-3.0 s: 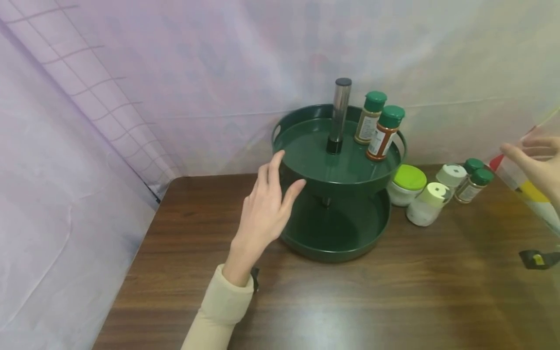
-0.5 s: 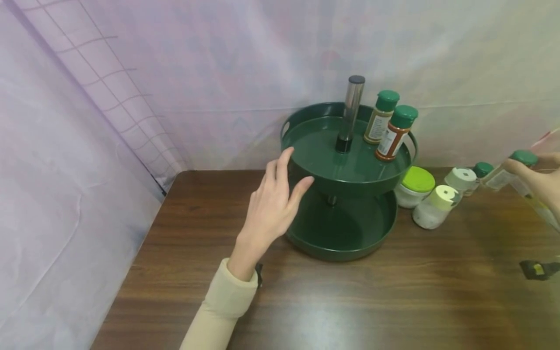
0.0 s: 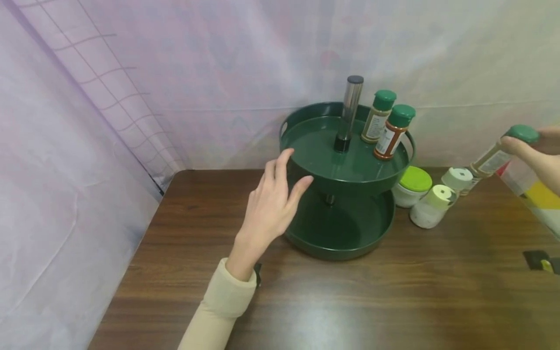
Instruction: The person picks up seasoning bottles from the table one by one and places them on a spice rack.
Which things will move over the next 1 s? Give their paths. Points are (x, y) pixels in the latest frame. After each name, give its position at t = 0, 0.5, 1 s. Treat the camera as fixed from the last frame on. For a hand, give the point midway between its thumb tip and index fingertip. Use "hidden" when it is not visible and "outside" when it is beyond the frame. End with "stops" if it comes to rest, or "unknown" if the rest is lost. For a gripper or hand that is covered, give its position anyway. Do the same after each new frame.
green-capped bottle of beige seasoning: (491, 159) (477, 143) (457, 122)

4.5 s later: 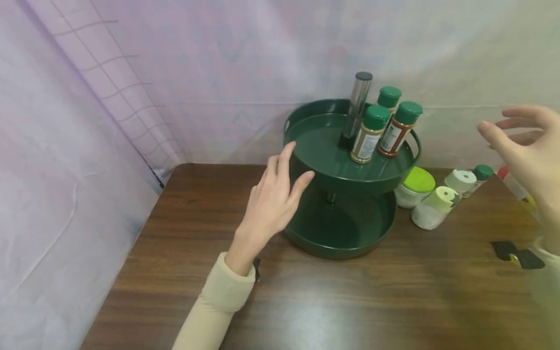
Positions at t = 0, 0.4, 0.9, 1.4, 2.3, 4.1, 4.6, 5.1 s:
green-capped bottle with white label: (478, 179) (478, 179) (478, 179) (478, 179) (479, 177) hidden hidden (468, 118)
right hand: (492, 117) (519, 129) (519, 145) (504, 155) (484, 173) unknown

